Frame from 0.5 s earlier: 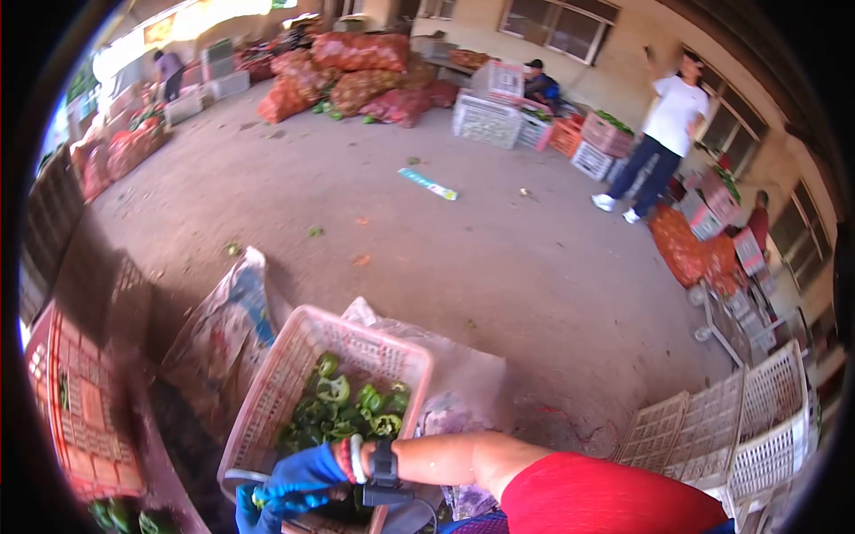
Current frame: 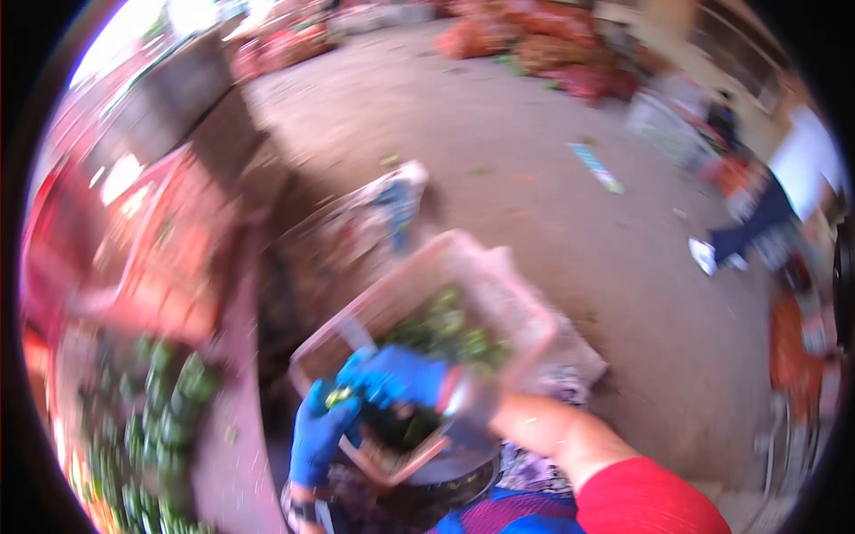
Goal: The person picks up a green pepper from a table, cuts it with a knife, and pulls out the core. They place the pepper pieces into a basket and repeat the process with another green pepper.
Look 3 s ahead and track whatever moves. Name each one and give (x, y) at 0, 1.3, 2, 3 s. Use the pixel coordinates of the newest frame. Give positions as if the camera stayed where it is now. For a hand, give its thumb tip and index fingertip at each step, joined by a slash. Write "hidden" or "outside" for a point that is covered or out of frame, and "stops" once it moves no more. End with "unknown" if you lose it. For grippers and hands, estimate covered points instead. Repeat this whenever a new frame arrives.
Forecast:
small knife with wooden handle: (358, 339) (362, 376) (311, 401) (355, 397)
whole green bell pepper: hidden (188, 485) (236, 441) (331, 387)
left hand: (353, 402)/(348, 393) (189, 483)/(176, 485) (258, 455)/(226, 430) (343, 404)/(320, 385)
right hand: (352, 376)/(345, 384) (349, 379)/(345, 383) (317, 446)/(299, 402) (368, 398)/(342, 342)

